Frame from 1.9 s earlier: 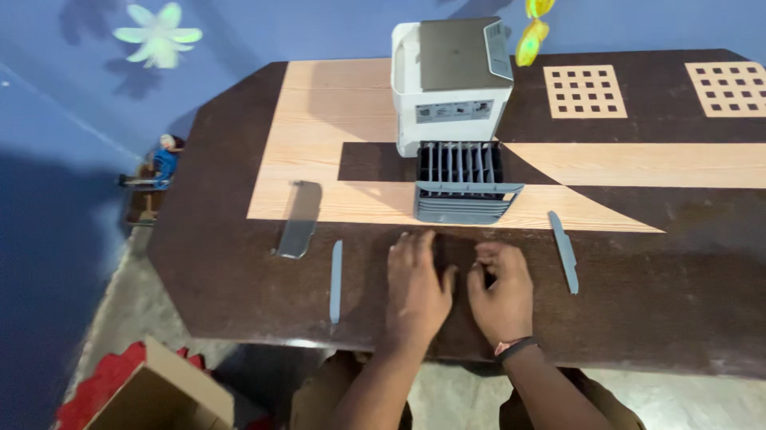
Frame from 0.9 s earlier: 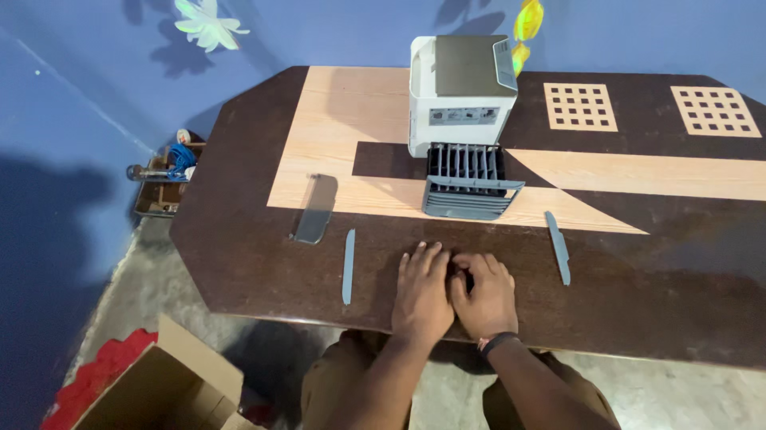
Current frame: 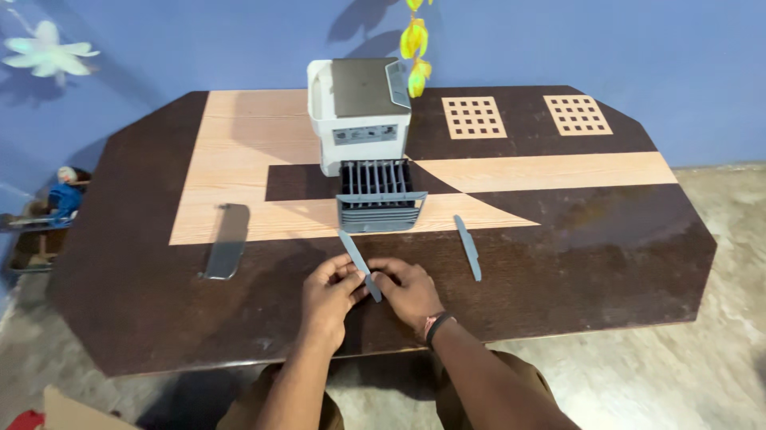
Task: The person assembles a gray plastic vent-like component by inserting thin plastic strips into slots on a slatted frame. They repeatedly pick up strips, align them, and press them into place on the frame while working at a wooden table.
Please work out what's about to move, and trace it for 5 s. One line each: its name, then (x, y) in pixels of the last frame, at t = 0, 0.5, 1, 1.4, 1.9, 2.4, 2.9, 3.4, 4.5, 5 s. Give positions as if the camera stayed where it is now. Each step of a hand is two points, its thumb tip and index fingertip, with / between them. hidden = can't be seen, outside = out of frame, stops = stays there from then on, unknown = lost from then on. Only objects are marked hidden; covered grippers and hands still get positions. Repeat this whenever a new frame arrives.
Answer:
thin gray plastic strip: (360, 266) (367, 238) (373, 227) (403, 215) (407, 233) (418, 218) (383, 241) (385, 246) (378, 239) (376, 238)
left hand: (360, 272)/(358, 256) (369, 263)/(369, 254) (357, 243)/(358, 232) (378, 244)/(381, 241) (383, 250)/(386, 234) (378, 248)/(379, 238) (389, 260)/(386, 237) (393, 260)/(390, 241) (373, 246)/(366, 226) (361, 241)/(359, 226)
right hand: (378, 278)/(375, 263) (376, 273)/(370, 255) (389, 253)/(387, 234) (423, 228)/(423, 219) (418, 261)/(418, 245) (441, 229)/(452, 207) (399, 253)/(390, 253) (392, 274)/(390, 261) (383, 264)/(379, 258) (396, 255)/(391, 253)

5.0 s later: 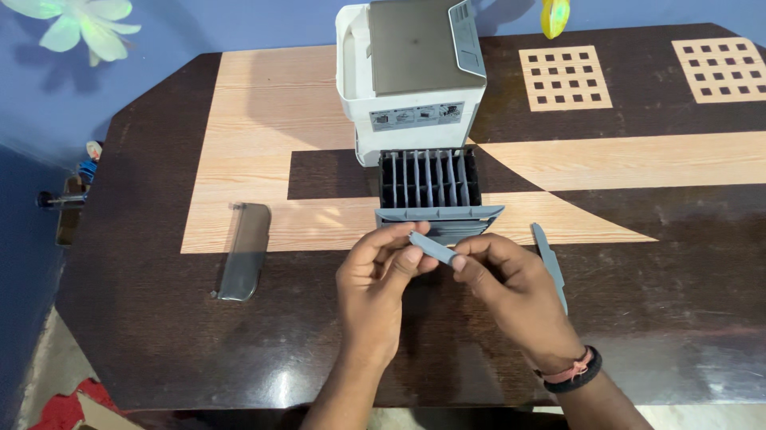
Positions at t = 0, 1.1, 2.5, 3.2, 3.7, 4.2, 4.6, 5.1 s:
thin gray plastic strip: (436, 250) (481, 244) (471, 272) stops
thin gray plastic strip with tab: (551, 265) hidden (544, 249) (557, 242) (502, 249) (488, 239) (480, 255) (464, 265)
left hand: (415, 249)/(412, 227) (424, 253)/(418, 246) (377, 239)/(368, 243) (492, 265)/(482, 258) (456, 260)/(462, 259) (485, 283)/(489, 269) (451, 257)/(449, 239) (445, 257)/(435, 233)
right hand: (460, 264)/(453, 258) (502, 239)/(506, 209) (543, 267)/(566, 226) (554, 248)/(548, 233) (499, 263)/(492, 232) (489, 264)/(488, 242) (480, 266)/(473, 248) (471, 272)/(458, 260)

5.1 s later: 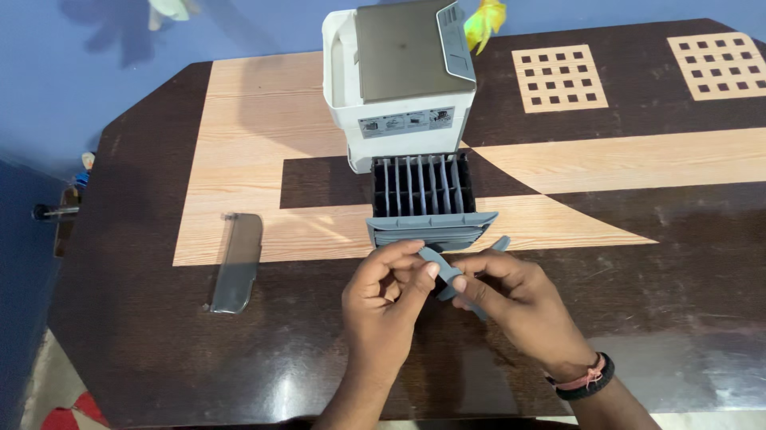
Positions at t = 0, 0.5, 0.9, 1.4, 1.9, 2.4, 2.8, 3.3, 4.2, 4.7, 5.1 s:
gray slatted vent frame with black filter: (427, 208) (427, 208) (427, 208) (427, 223) (409, 229) (402, 226) (400, 227) (404, 230) (398, 239) (378, 238) (367, 239)
thin gray plastic strip with tab: (450, 277) (429, 245) (480, 252) (498, 266) (483, 265) (474, 259) (472, 257) (475, 259) (476, 254) (462, 262) (447, 261)
left hand: (432, 268)/(422, 244) (380, 253)/(368, 249) (387, 253)/(377, 247) (384, 263)/(374, 242) (373, 261)/(363, 252) (366, 265)/(354, 252) (364, 271)/(359, 260) (346, 263)/(344, 248) (336, 258)/(340, 242) (308, 253)/(317, 240) (306, 254)/(309, 241)
right hand: (461, 283)/(448, 270) (514, 250)/(481, 231) (526, 232)/(509, 229) (514, 240)/(500, 240) (497, 235)/(483, 235) (487, 226)/(474, 229) (487, 226)/(474, 230) (491, 233)/(480, 239) (479, 222)/(473, 224) (462, 227)/(453, 218) (459, 228)/(440, 224)

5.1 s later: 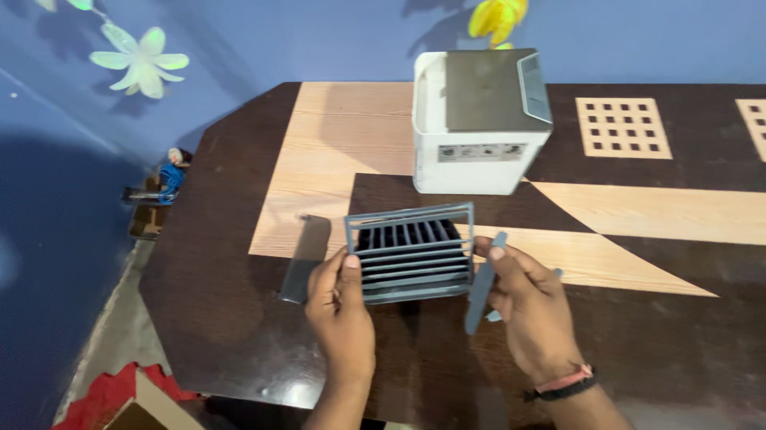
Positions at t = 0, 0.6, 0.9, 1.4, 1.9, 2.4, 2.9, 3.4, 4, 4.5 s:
gray slatted vent frame with black filter: (410, 253) (399, 257) (393, 260) (391, 267) (387, 276) (386, 274) stops
thin gray plastic strip with tab: (483, 283) (472, 289) (425, 273) (412, 258) (405, 264) (389, 272) stops
left hand: (351, 261)/(353, 249) (344, 273)/(348, 257) (340, 279)/(341, 259) (334, 279)/(334, 258) (330, 278)/(333, 257) (326, 277)/(329, 256) (330, 278)/(332, 259) stops
right hand: (499, 252)/(479, 247) (502, 256)/(479, 249) (471, 258)/(470, 249) (449, 264)/(449, 239) (435, 281)/(437, 257) (416, 292)/(418, 270) (413, 291)/(412, 269) (414, 291)/(413, 273) (417, 287)/(415, 270) (421, 287)/(421, 258)

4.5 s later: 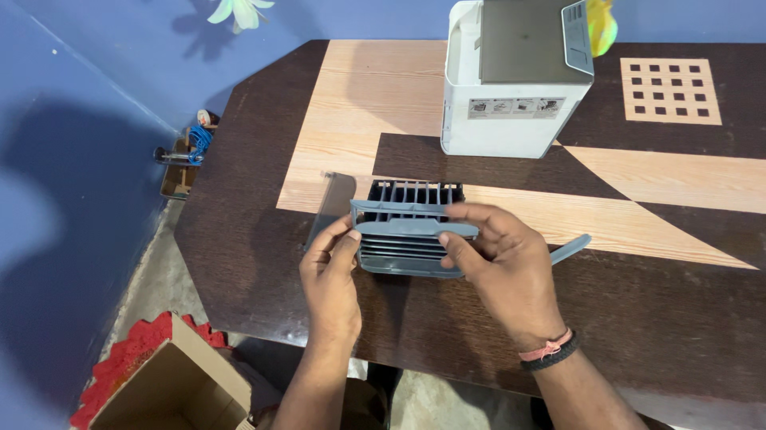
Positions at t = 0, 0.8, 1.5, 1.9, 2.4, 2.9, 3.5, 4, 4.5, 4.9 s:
gray slatted vent frame with black filter: (412, 229) (411, 229) (411, 229) (419, 227) (425, 226) stops
thin gray plastic strip with tab: (416, 227) (414, 230) (411, 232) (417, 233) (425, 232) (432, 230) stops
left hand: (357, 235)/(356, 215) (354, 235)/(356, 218) (354, 236)/(356, 219) (376, 242)/(368, 220) (396, 248)/(390, 228) (397, 246)/(393, 234) (398, 246)/(395, 234) (397, 245)/(393, 234) (392, 245)/(390, 234) (390, 243)/(388, 235)
right hand: (446, 243)/(447, 215) (442, 245)/(442, 231) (441, 246)/(439, 233) (449, 236)/(446, 224) (457, 230)/(461, 219) (461, 221)/(497, 205) (499, 211)/(491, 201) (491, 221)/(485, 202) stops

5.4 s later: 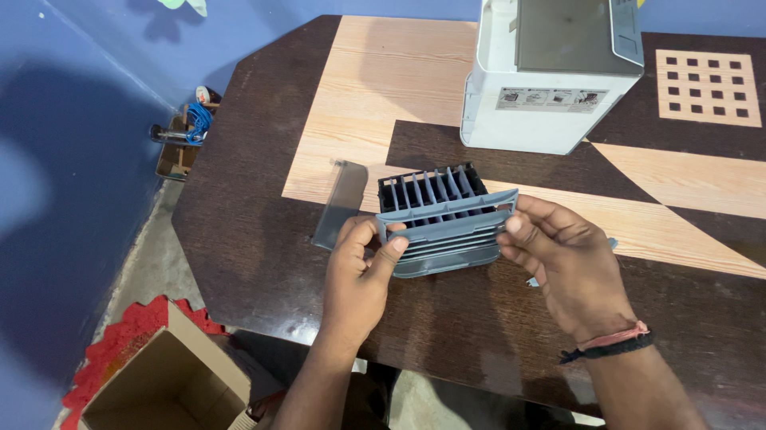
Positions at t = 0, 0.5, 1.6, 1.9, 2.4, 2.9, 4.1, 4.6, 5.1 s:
gray slatted vent frame with black filter: (443, 222) (444, 223) (448, 225) (447, 225) (448, 223) (437, 227) (418, 257) (423, 256) (424, 270)
thin gray plastic strip with tab: (449, 227) (448, 228) (453, 230) (453, 231) (455, 229) (443, 232) (421, 245) (430, 252) (433, 261)
left hand: (404, 241)/(403, 232) (403, 242)/(403, 231) (409, 248)/(405, 236) (409, 246)/(405, 234) (410, 246)/(408, 234) (395, 248)/(395, 237) (361, 256)/(359, 232) (408, 276)/(365, 222) (423, 265)/(367, 208)
right hand: (515, 224)/(512, 208) (517, 223)/(511, 209) (509, 226)/(506, 211) (515, 226)/(505, 215) (521, 223)/(510, 206) (504, 227)/(493, 213) (487, 232)/(469, 231) (489, 235)/(474, 235) (489, 243)/(479, 244)

